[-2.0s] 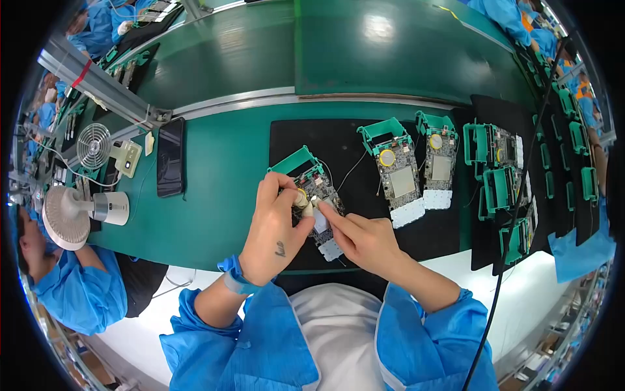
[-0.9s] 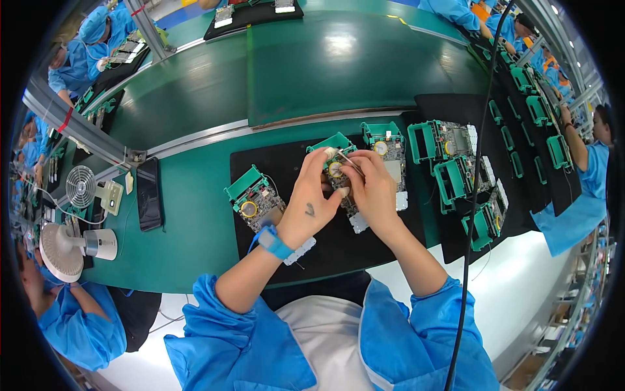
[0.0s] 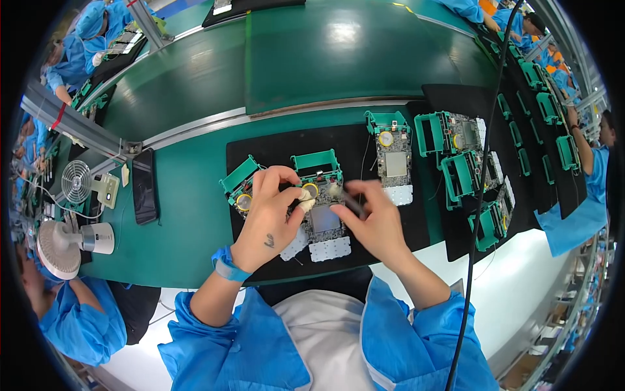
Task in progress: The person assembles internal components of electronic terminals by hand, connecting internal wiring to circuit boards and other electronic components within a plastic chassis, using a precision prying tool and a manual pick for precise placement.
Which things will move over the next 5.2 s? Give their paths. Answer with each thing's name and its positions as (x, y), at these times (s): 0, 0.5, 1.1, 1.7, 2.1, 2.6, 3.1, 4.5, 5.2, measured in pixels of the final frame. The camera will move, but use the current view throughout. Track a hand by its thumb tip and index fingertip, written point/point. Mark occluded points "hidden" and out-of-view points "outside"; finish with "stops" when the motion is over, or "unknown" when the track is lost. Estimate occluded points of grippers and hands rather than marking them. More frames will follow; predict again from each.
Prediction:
circuit board with green chassis: (323, 205) (323, 207) (324, 207) (324, 207) (325, 207) (324, 207) (325, 199) (299, 168) (299, 168)
circuit board with green chassis: (393, 156) (393, 156) (393, 156) (393, 156) (393, 156) (393, 156) (393, 156) (374, 203) (373, 203)
slim metal prying tool: (350, 202) (328, 199) (344, 203) (334, 195) (338, 200) (328, 208) (379, 182) (370, 204) (377, 198)
left hand: (302, 206)/(302, 196) (306, 213)/(307, 197) (308, 213)/(305, 199) (310, 211)/(304, 197) (310, 211)/(304, 199) (309, 214)/(303, 202) (323, 223)/(328, 191) (351, 203)/(361, 183) (352, 203)/(357, 188)
right hand: (336, 209)/(346, 192) (327, 205)/(329, 195) (352, 219)/(345, 193) (335, 201)/(337, 191) (351, 222)/(341, 197) (341, 231)/(331, 207) (376, 199)/(385, 187) (366, 206)/(368, 192) (374, 203)/(377, 192)

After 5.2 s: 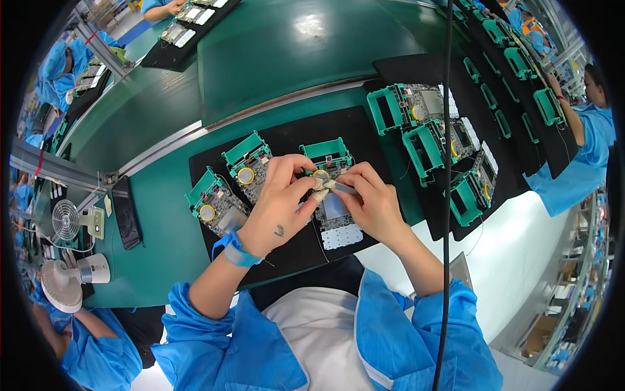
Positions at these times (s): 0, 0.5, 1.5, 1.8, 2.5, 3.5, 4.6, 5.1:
circuit board with green chassis: (219, 208) (219, 208) (219, 208) (219, 208) (219, 208) (206, 235) (183, 135) (255, 53)
circuit board with green chassis: (254, 170) (254, 170) (254, 170) (254, 170) (254, 170) (236, 194) (203, 91) (255, 29)
circuit board with green chassis: (334, 193) (335, 193) (338, 191) (340, 191) (338, 187) (288, 194) (255, 48) outside
black foam mat: (296, 195) (296, 195) (296, 195) (296, 195) (296, 195) (266, 205) (234, 107) (201, 17)
slim metal prying tool: (341, 187) (358, 177) (355, 173) (359, 188) (337, 194) (381, 161) (397, 367) (415, 361)
left hand: (315, 196)/(315, 180) (318, 201)/(316, 185) (319, 202)/(317, 185) (318, 203)/(315, 186) (320, 202)/(316, 187) (184, 246)/(178, 226) (161, 152)/(175, 138) (343, 129)/(313, 105)
right hand: (339, 192)/(339, 181) (352, 187)/(355, 173) (351, 187)/(350, 175) (365, 206)/(360, 179) (351, 221)/(338, 196) (375, 177)/(378, 169) outside (385, 385)/outside

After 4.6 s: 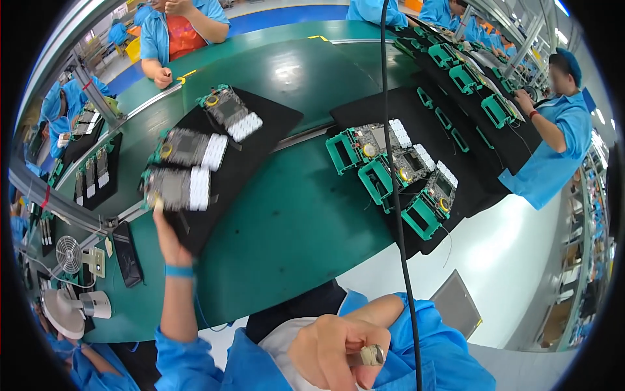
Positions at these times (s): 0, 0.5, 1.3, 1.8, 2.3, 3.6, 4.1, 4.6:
circuit board with green chassis: (176, 188) (231, 115) (231, 115) hidden hidden hidden hidden hidden
circuit board with green chassis: (190, 149) (229, 95) (229, 95) hidden hidden hidden hidden hidden
circuit board with green chassis: (230, 111) (247, 67) (247, 67) hidden hidden hidden hidden hidden
circuit board with green chassis: (431, 202) (431, 202) (404, 207) (232, 247) (222, 245) (224, 250) (229, 254) (230, 262)
circuit board with green chassis: (395, 173) (395, 173) (379, 171) (256, 211) (234, 213) stops
circuit board with green chassis: (367, 144) (367, 144) (356, 139) (277, 179) (272, 189) (296, 204) stops
black foam mat: (217, 161) (183, 75) stops
black foam mat: (405, 166) (405, 166) (406, 180) (289, 227) (275, 250) stops
slim metal prying tool: (365, 356) (386, 353) (450, 231) (272, 365) hidden (243, 241) (241, 244) (248, 251)
left hand: (157, 202)/(168, 190) (309, 173)/(283, 156) (357, 165)/(358, 166) (236, 194)/(243, 177) (204, 253)/(176, 233) (166, 381)/(159, 355) (204, 279)/(189, 268) (216, 263)/(201, 254)
right hand: (371, 389)/outside (361, 376)/(334, 385) (434, 234)/(434, 249) (274, 369)/(270, 364) (289, 201)/(299, 193) (240, 249)/(243, 246) (244, 254)/(236, 255) (248, 260)/(242, 260)

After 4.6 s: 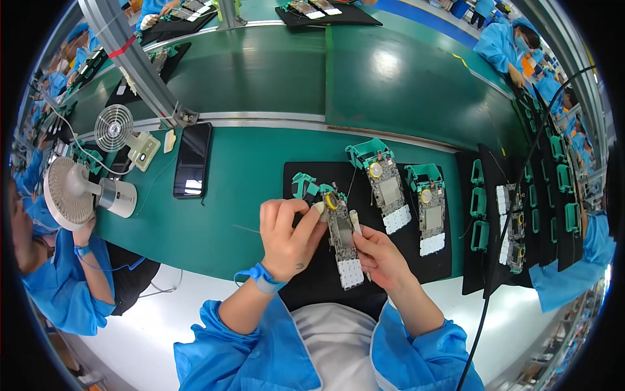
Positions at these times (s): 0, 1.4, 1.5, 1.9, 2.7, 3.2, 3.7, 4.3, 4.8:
circuit board with green chassis: (339, 227) (330, 228) (329, 229) (331, 229) (330, 224) (310, 202) stops
circuit board with green chassis: (384, 186) (384, 186) (384, 186) (384, 186) (384, 178) (387, 211) (388, 231) stops
slim metal prying tool: (355, 223) (341, 227) (355, 214) (344, 229) (387, 194) (410, 194) (407, 222) (378, 230) (399, 220)
left hand: (318, 220)/(318, 205) (316, 235)/(315, 222) (316, 236)/(315, 221) (317, 240)/(316, 225) (329, 249)/(330, 225) (362, 232)/(352, 216) (361, 237)/(368, 227) (365, 235)/(371, 218) (362, 238)/(366, 222)
right hand: (353, 233)/(341, 228) (337, 228)/(341, 218) (349, 225)/(353, 212) (355, 250)/(349, 225) (379, 209)/(386, 199) (395, 199)/(393, 198) (391, 229)/(403, 213) (381, 234)/(383, 224) (399, 229)/(404, 212)

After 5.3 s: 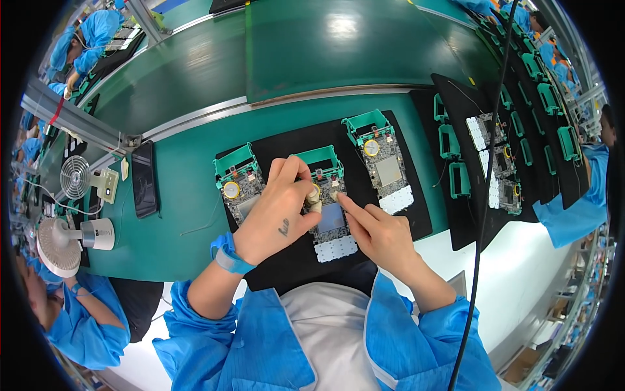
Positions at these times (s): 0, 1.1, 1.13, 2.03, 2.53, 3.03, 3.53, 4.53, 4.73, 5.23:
circuit board with green chassis: (241, 186) (241, 186) (241, 186) (241, 186) (241, 186) (241, 186) (241, 186) (241, 186) (241, 186) (237, 217)
circuit board with green chassis: (327, 203) (326, 201) (325, 200) (304, 172) (304, 172) (304, 172) (304, 172) (304, 172) (304, 172) (304, 216)
circuit board with green chassis: (383, 162) (383, 162) (383, 162) (394, 164) (393, 192) (392, 188) (397, 187) (402, 182) (394, 184) (374, 214)
black foam mat: (325, 199) (325, 199) (325, 199) (325, 199) (325, 199) (325, 199) (325, 199) (325, 199) (325, 199) (311, 211)
slim metal prying tool: (337, 196) (328, 200) (327, 200) (400, 157) (405, 171) (375, 192) (382, 187) (377, 196) (373, 192) (419, 174)
left hand: (312, 214)/(310, 198) (311, 213)/(305, 196) (310, 213)/(305, 196) (369, 186)/(374, 165) (364, 185)/(370, 172) (359, 198)/(367, 185) (362, 199)/(363, 185) (361, 203)/(359, 188) (358, 205)/(357, 184) (232, 224)/(226, 203)
right hand: (354, 218)/(341, 195) (348, 226)/(332, 200) (348, 227)/(331, 201) (402, 161)/(392, 174) (401, 177)/(389, 184) (381, 196)/(382, 187) (380, 193)/(382, 184) (386, 220)/(380, 199) (385, 217)/(380, 197) (401, 180)/(407, 184)

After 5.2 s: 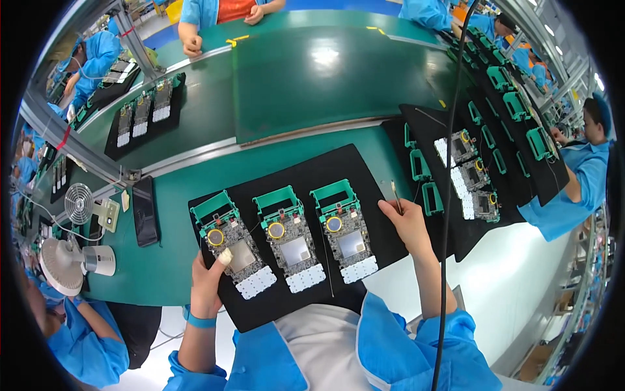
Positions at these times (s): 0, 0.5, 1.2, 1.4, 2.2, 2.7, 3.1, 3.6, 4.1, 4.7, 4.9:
circuit board with green chassis: (232, 244) (223, 117) (249, 71) (249, 71) (249, 71) (249, 71) (249, 71) hidden hidden hidden hidden
circuit board with green chassis: (291, 240) (264, 92) (285, 33) (285, 33) hidden hidden hidden hidden hidden hidden hidden
circuit board with green chassis: (347, 233) (311, 86) (311, 29) (311, 29) hidden hidden hidden hidden hidden hidden hidden
circuit board with green chassis: (456, 148) (456, 148) (458, 150) (429, 150) (290, 215) (289, 210) (290, 213) stops
circuit board with green chassis: (471, 177) (471, 177) (474, 177) (456, 176) (311, 185) stops
circuit board with green chassis: (480, 206) (480, 206) (483, 205) (475, 202) (366, 181) stops
black foam mat: (298, 238) (263, 107) (280, 48) (280, 48) (280, 48) (280, 48) hidden hidden hidden hidden hidden
black foam mat: (456, 179) (456, 179) (455, 183) (435, 180) (310, 218) stops
slim metal prying tool: (396, 197) (423, 194) (490, 233) (497, 233) (384, 173) (297, 228) (302, 212) (294, 210) (293, 208) (301, 211) (308, 212)
left hand: (228, 252)/(222, 234) (211, 118)/(221, 114) (420, 135)/(417, 121) (381, 156)/(369, 130) (246, 288)/(245, 294) (274, 234)/(269, 222) (274, 222)/(270, 207) (275, 219)/(273, 203) (273, 223)/(271, 209) stops
right hand: (380, 205)/(386, 208) (420, 199)/(424, 194) (479, 231)/(479, 231) (482, 232)/(494, 222) (378, 181)/(383, 170) (303, 230)/(297, 218) (302, 220)/(299, 208) (292, 215)/(294, 204) (290, 214)/(294, 205) (314, 223)/(304, 203) (307, 220)/(301, 205)

